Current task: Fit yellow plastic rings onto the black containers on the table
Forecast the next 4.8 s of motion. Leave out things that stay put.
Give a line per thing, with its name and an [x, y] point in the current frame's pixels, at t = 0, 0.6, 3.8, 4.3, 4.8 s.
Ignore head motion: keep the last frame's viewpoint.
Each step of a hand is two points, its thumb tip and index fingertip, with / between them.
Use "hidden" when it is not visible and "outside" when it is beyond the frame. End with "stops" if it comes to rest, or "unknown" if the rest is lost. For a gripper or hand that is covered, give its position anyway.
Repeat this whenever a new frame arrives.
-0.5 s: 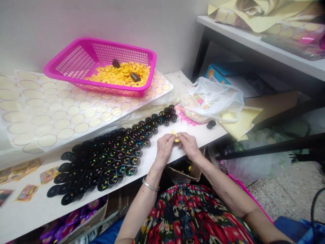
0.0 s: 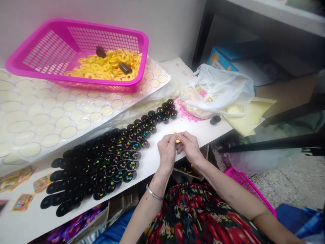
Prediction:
bunch of yellow plastic rings: hidden hidden [87, 70] [113, 23] [192, 86]
left hand: [176, 134]/[178, 135] [189, 150]/[184, 140] unknown
right hand: [178, 134]/[176, 137] [185, 137]/[183, 142] [90, 71]/[94, 66] [110, 14]/[114, 34] [193, 89]/[193, 85]

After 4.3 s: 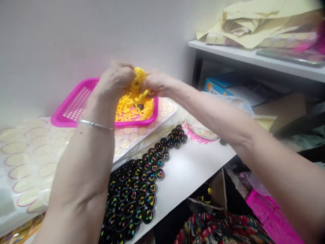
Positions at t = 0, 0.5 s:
bunch of yellow plastic rings: [138, 83] [199, 113]
left hand: [137, 74]/[138, 77] [200, 110]/[199, 110]
right hand: [138, 80]/[140, 90] [200, 116]/[199, 113]

